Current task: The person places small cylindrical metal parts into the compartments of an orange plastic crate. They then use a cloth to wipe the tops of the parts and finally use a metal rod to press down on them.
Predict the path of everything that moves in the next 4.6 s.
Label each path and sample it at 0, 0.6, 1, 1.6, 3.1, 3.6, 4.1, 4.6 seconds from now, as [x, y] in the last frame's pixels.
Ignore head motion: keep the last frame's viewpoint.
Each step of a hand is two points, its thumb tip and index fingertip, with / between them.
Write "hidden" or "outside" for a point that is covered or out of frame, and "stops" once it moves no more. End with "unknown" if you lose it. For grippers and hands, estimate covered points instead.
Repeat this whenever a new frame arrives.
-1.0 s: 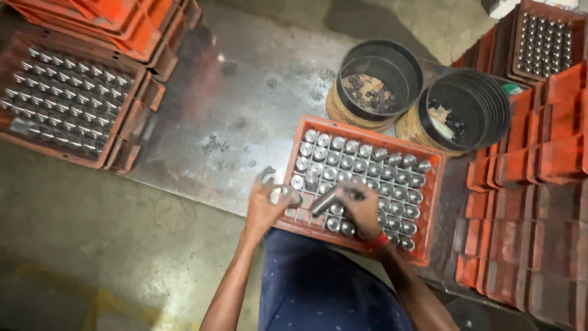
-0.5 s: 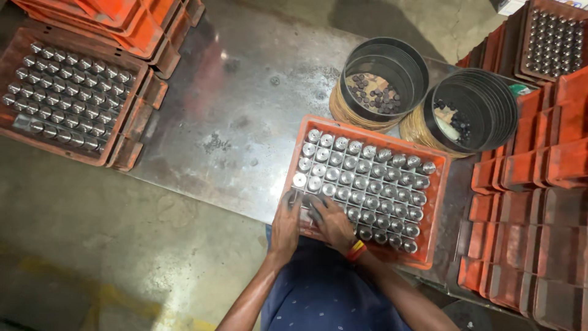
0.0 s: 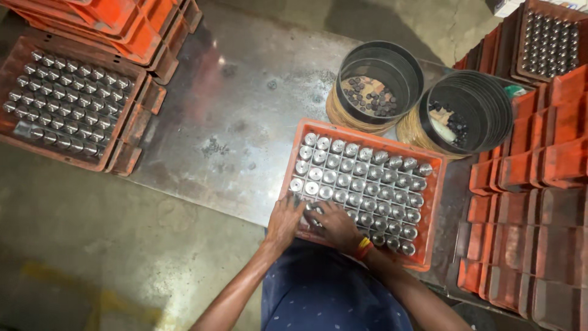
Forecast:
shiny metal cylinder: [296, 200] hidden hidden [320, 159] [323, 186] [320, 205] [318, 196] [314, 212]
shiny metal cylinder: [312, 219] [309, 210] [348, 182] [357, 166] [349, 196] [357, 199] [367, 203] [354, 214]
left hand: [302, 221]/[303, 200] [291, 207]/[305, 188] [306, 187]/[306, 179] [333, 162]/[326, 156] [328, 192]/[323, 174] [324, 199]/[316, 184] [326, 192]/[326, 185] [316, 209]/[319, 200]
right hand: [307, 231]/[308, 213] [315, 224]/[305, 206] [338, 178]/[341, 174] [366, 162]/[368, 155] [347, 196]/[350, 193] [336, 201]/[344, 191] [369, 190]/[362, 187] [344, 212]/[349, 202]

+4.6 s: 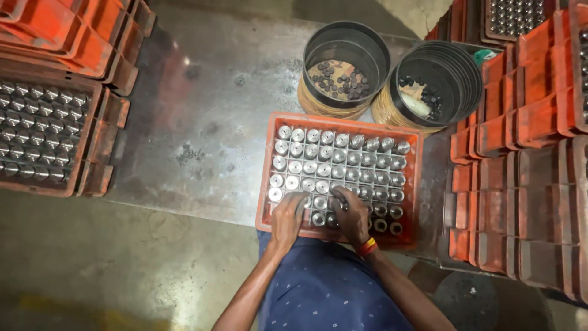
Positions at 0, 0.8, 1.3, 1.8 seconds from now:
left hand: [303, 202]/[304, 191] [303, 201]/[303, 190] [304, 210]/[309, 197] [312, 213]/[320, 209]
right hand: [330, 201]/[334, 190] [332, 210]/[334, 199] [336, 223]/[335, 206] [341, 217]/[337, 205]

